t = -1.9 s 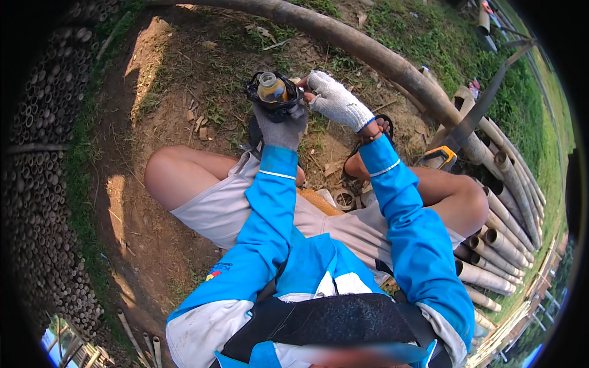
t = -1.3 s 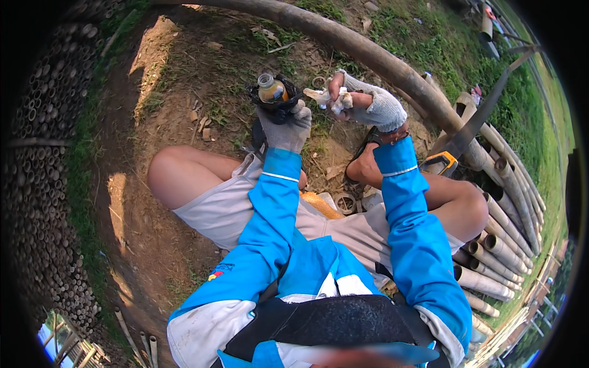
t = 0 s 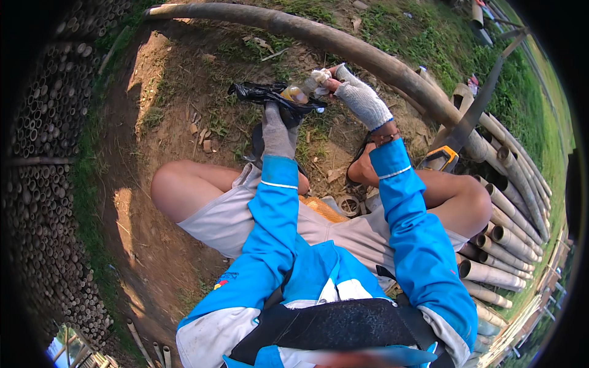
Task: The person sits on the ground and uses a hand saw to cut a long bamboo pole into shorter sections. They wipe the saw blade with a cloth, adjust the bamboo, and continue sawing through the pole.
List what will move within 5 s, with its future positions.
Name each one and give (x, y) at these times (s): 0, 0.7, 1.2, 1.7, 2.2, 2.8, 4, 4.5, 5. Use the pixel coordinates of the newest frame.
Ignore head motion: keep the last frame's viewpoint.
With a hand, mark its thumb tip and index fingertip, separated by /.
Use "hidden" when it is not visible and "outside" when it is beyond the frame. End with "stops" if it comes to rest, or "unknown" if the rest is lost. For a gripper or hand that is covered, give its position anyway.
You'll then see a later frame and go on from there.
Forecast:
stained white cloth: (320, 79) (314, 97) (312, 100) (311, 102) (308, 104) stops
left hand: (268, 99)/(281, 91) (284, 100)/(271, 96) (288, 102)/(272, 97) (287, 103)/(271, 99) (285, 104)/(271, 98) (284, 103)/(270, 98) (277, 102)/(267, 95) (278, 101)/(263, 94) (284, 102)/(266, 92)
right hand: (324, 78)/(320, 78) (319, 92)/(311, 90) (318, 96)/(311, 94) (317, 98)/(309, 97) (315, 101)/(307, 98) (314, 101)/(308, 103) (320, 95)/(312, 97) (318, 98)/(309, 96) (316, 99)/(308, 97)

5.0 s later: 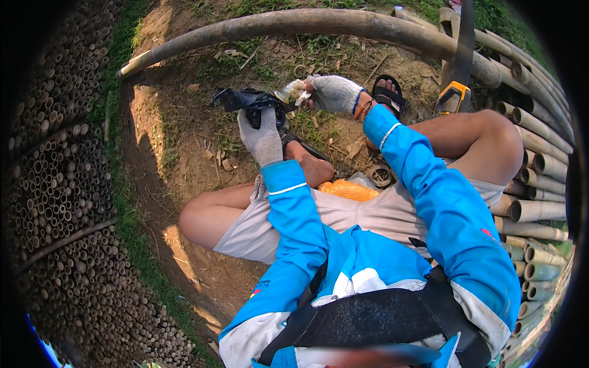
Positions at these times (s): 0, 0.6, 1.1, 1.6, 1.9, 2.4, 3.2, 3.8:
small oil bottle in black plastic bag: (258, 103) (257, 103) (260, 106) (279, 107) (273, 99) (278, 84) (272, 77) (267, 71)
stained white cloth: (294, 91) (294, 91) (295, 84) (296, 77) (319, 43) (338, 25) (370, 20) (353, 22)
left hand: (269, 104)/(250, 101) (269, 104)/(248, 102) (280, 108)/(266, 101) (303, 105)/(283, 93) (283, 97)/(272, 93) (297, 86)/(274, 81) (289, 89)/(250, 98) (270, 67)/(255, 70)
right hand: (303, 84)/(296, 86) (301, 82)/(298, 87) (303, 77)/(297, 79) (303, 71)/(289, 72) (328, 36)/(312, 36) (351, 21)/(330, 17) (391, 19)/(368, 9) (366, 19)/(349, 14)

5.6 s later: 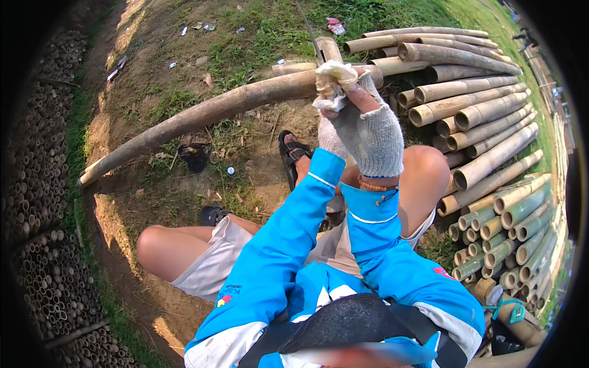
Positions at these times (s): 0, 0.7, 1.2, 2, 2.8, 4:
stained white cloth: (333, 85) (317, 92) (278, 118) (272, 115) (275, 70) hidden
hand saw with yellow and black handle: hidden (283, 172) (279, 186) (277, 185) (278, 183) (275, 190)
left hand: (357, 113)/(347, 110) (268, 224)/(275, 213) (263, 237)/(272, 226) (263, 238)/(272, 227) (263, 237)/(271, 227) (258, 238)/(266, 227)
right hand: (352, 81)/(338, 66) (322, 95)/(318, 88) (289, 124)/(279, 117) (281, 117)/(269, 110) (279, 65)/(268, 53) (273, 147)/(253, 138)

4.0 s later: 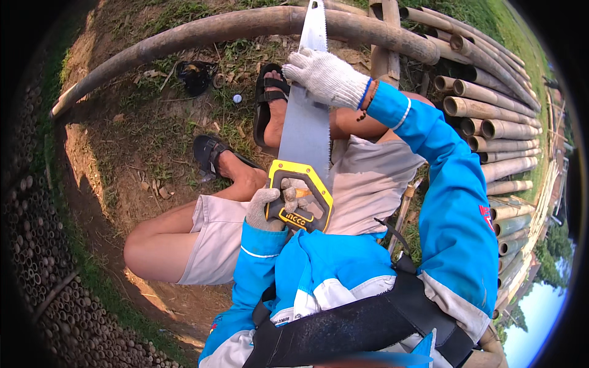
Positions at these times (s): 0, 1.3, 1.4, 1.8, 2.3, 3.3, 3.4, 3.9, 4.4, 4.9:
stained white cloth: hidden (398, 60) (385, 60) (307, 76) (303, 107) (305, 111) (304, 113) (305, 146) (298, 85) (281, 98)
right hand: (307, 88)/(286, 72) (437, 61)/(413, 43) (420, 57)/(398, 42) (312, 71)/(312, 60) (316, 123)/(303, 105) (319, 109)/(318, 95) (318, 118)/(316, 104) (331, 146)/(320, 133) (317, 84)/(306, 70) (300, 117)/(285, 98)

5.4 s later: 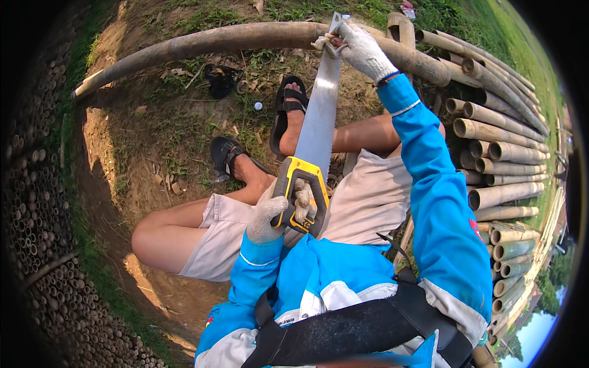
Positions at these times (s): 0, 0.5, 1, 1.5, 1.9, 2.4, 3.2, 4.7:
stained white cloth: (326, 42) (334, 78) (322, 83) (318, 86) (312, 93) (315, 99) (303, 128) (326, 96)
left hand: (286, 200)/(300, 183) (334, 216)/(319, 194) (332, 213)/(320, 194) (331, 211)/(316, 198) stops
right hand: (336, 41)/(335, 31) (343, 88)/(336, 74) (338, 93)/(329, 78) (334, 103)/(320, 83) (327, 101)/(317, 83) (332, 110)/(318, 98) (323, 142)/(304, 127) (339, 116)/(327, 101)

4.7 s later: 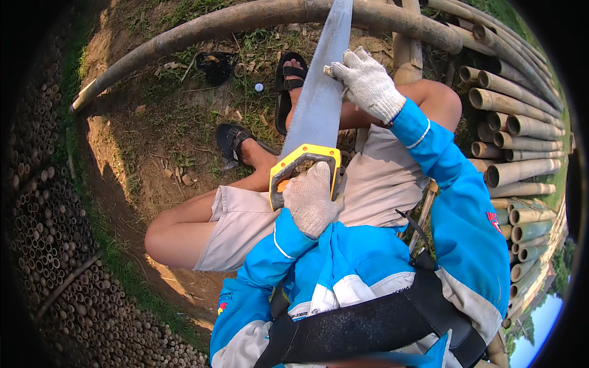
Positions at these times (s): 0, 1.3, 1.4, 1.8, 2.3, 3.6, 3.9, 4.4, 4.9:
stained white cloth: (328, 71) outside (341, 8) (330, 14) (326, 27) (332, 57) (312, 146) (285, 135) (363, 47)
hand saw with yellow and black handle: (314, 126) (317, 122) (317, 122) (317, 121) (314, 123) (311, 118) (310, 121) (309, 110) (306, 104)
right hand: (344, 92)/(329, 76) outside (349, 12)/outside (344, 27)/(333, 12) (343, 36)/(331, 17) (345, 58)/(338, 41) (336, 152)/(320, 140) (311, 141)/(289, 123) (377, 53)/(370, 43)

